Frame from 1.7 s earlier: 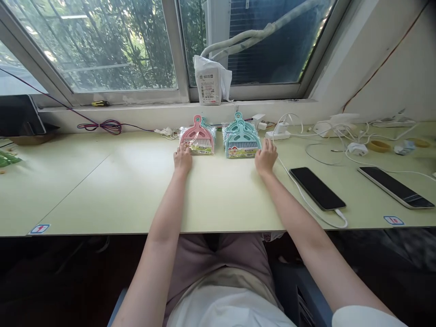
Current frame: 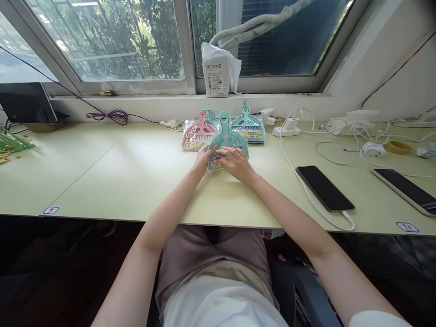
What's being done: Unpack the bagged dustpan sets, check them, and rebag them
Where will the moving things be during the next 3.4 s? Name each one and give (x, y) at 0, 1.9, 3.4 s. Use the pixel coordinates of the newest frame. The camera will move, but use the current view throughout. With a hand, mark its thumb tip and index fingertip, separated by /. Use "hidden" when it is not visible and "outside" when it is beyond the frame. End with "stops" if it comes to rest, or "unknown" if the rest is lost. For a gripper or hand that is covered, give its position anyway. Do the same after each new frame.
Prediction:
teal dustpan: (228, 145) hidden (216, 150)
small teal hand brush: (228, 142) hidden (215, 148)
colorful paper label: (218, 163) hidden (229, 154)
clear plastic bag: (228, 145) (210, 145) (198, 138)
right hand: (221, 162)/(217, 163) (217, 167)/(217, 171) (231, 153)/(234, 149)

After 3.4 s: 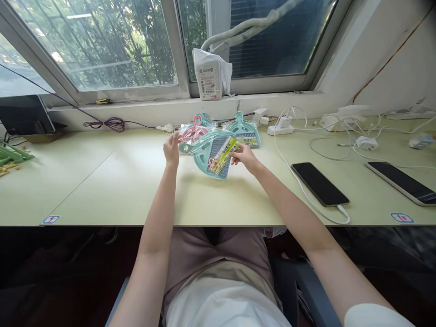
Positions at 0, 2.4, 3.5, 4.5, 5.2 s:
teal dustpan: (211, 153) (213, 143) (209, 152) (212, 181) (212, 176)
small teal hand brush: (210, 150) (213, 141) (265, 132) (250, 173) (249, 173)
colorful paper label: (223, 155) (226, 174) (226, 174) hidden hidden
clear plastic bag: (193, 142) (140, 163) stops
left hand: (179, 133)/(184, 135) (204, 145)/(202, 139) (195, 137)/(197, 145) (210, 162)/(207, 163) (210, 160)/(207, 160)
right hand: (226, 155)/(229, 150) (228, 149)/(229, 142) (265, 122)/(263, 129) (249, 162)/(252, 161) (244, 166)/(248, 162)

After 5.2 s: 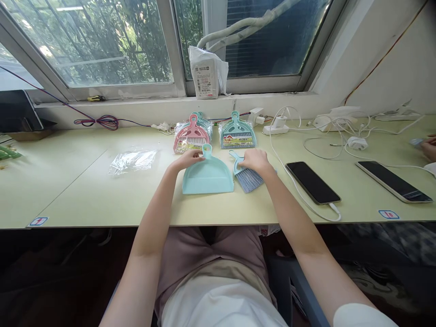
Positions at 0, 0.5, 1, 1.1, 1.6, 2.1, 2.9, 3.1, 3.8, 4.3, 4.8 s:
teal dustpan: (208, 175) (212, 165) (220, 171) (220, 172) (223, 175) (224, 173) (203, 148) (204, 147) (208, 144) stops
small teal hand brush: (245, 173) (227, 165) (219, 169) (220, 169) (221, 171) (222, 169) (203, 145) (203, 145) (205, 141) (208, 142) (208, 140)
colorful paper label: hidden hidden hidden hidden hidden hidden (221, 166) (223, 163) (220, 145) (219, 148) (222, 148)
left hand: (206, 160)/(204, 159) (209, 148)/(207, 141) (216, 149)/(212, 152) (217, 149)/(213, 152) (218, 152)/(216, 153) (221, 154)/(215, 156) (195, 141)/(193, 139) (195, 144)/(191, 139) (205, 149)/(197, 141) (211, 152)/(201, 138) (209, 150)/(201, 139)
right hand: (240, 165)/(244, 161) (224, 154)/(228, 154) (219, 155)/(224, 156) (223, 150)/(225, 148) (217, 155)/(219, 153) (219, 153)/(222, 151) (228, 164)/(224, 162) (230, 165)/(229, 164) (219, 154)/(225, 157) (219, 159)/(230, 160) (223, 151)/(228, 149)

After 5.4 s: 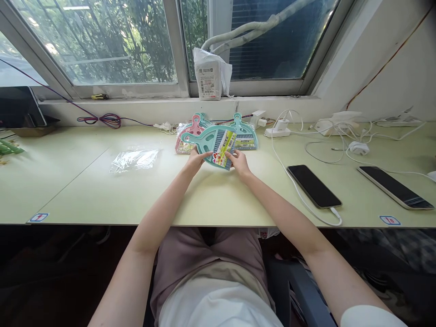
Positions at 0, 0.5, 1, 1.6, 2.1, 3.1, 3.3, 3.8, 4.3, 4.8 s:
teal dustpan: (215, 146) (215, 146) (216, 145) (217, 140) (217, 141) (219, 141) (226, 137) (230, 138) (234, 137) (233, 139)
small teal hand brush: (213, 143) (213, 143) (213, 142) (214, 138) (215, 138) (216, 138) (223, 135) (226, 134) (231, 134) (230, 137)
colorful paper label: (223, 149) (225, 148) (226, 147) (227, 142) (228, 143) (229, 143) (237, 138) (239, 137) (243, 137) (243, 140)
clear plastic bag: (136, 160) (136, 160) (136, 160) (136, 160) (136, 160) (136, 160) (136, 160) (132, 155) (192, 140) (194, 145)
left hand: (214, 152)/(206, 139) (217, 154)/(209, 137) (218, 154)/(206, 135) (220, 152)/(199, 132) (220, 152)/(202, 132) (214, 146)/(207, 136) (195, 141)/(187, 134) (150, 151)/(151, 144) (191, 149)/(199, 145) (199, 152)/(196, 145)
right hand: (223, 151)/(226, 152) (224, 148)/(226, 151) (225, 148)/(227, 151) (227, 146)/(228, 146) (227, 147)/(228, 146) (229, 147)/(230, 147) (236, 145)/(236, 144) (238, 145)/(239, 143) stops

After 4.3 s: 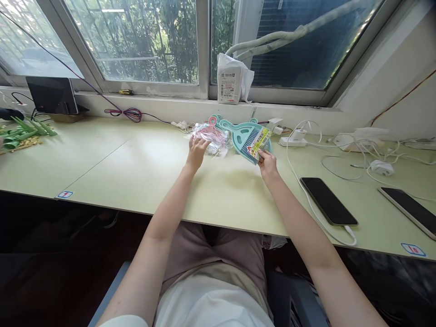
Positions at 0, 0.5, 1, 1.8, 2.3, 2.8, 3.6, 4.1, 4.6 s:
teal dustpan: (249, 141) (248, 144) (240, 144) (237, 142) (241, 141) (236, 142) (237, 140) (241, 139) (243, 140)
small teal hand brush: (246, 138) (245, 141) (237, 142) (235, 140) (238, 139) (234, 139) (235, 137) (239, 136) (241, 137)
colorful paper label: (258, 143) (258, 145) (251, 144) (247, 143) (250, 143) (244, 144) (247, 145) (251, 144) (250, 149)
clear plastic bag: (211, 140) (210, 145) (205, 140) (210, 131) (213, 130) (217, 131) (235, 129) (240, 129) (243, 128)
left hand: (206, 148)/(213, 146) (213, 152)/(210, 146) (205, 147)/(206, 148) (210, 145)/(214, 138) (219, 148)/(224, 140) (225, 148)/(228, 141) (237, 150)/(229, 138) (241, 153)/(227, 136) (241, 157)/(226, 137)
right hand: (257, 150)/(257, 148) (256, 151)/(257, 149) (251, 151)/(251, 150) (248, 148)/(248, 147) (250, 147)/(250, 147) (245, 149)/(245, 147) (246, 149)/(245, 149) (248, 150)/(249, 149) (254, 147)/(253, 149)

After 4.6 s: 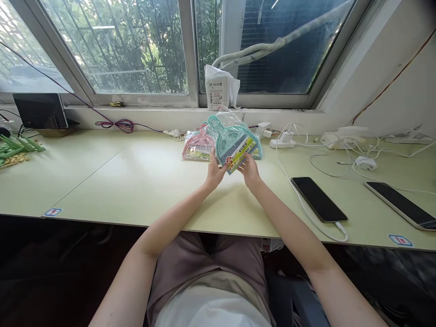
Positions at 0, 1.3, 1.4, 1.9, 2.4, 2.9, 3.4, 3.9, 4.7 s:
clear plastic bag: (230, 135) (230, 134) (231, 134) (231, 134) (238, 139) (231, 142) (236, 145) (232, 143) (231, 143)
left hand: (232, 162)/(217, 144) (229, 159)/(213, 141) (229, 158)/(212, 140) (230, 157)/(218, 142) (234, 159)/(239, 160) (228, 159)/(226, 153) (234, 163)/(230, 156) (230, 161)/(226, 154) (229, 160)/(227, 153)
right hand: (245, 152)/(244, 153) (241, 152)/(243, 148) (241, 153)/(244, 149) (241, 153)/(246, 146) (245, 152)/(251, 145) (239, 157)/(244, 150) (250, 148)/(247, 152) (242, 150)/(244, 151) (239, 155)/(241, 151)

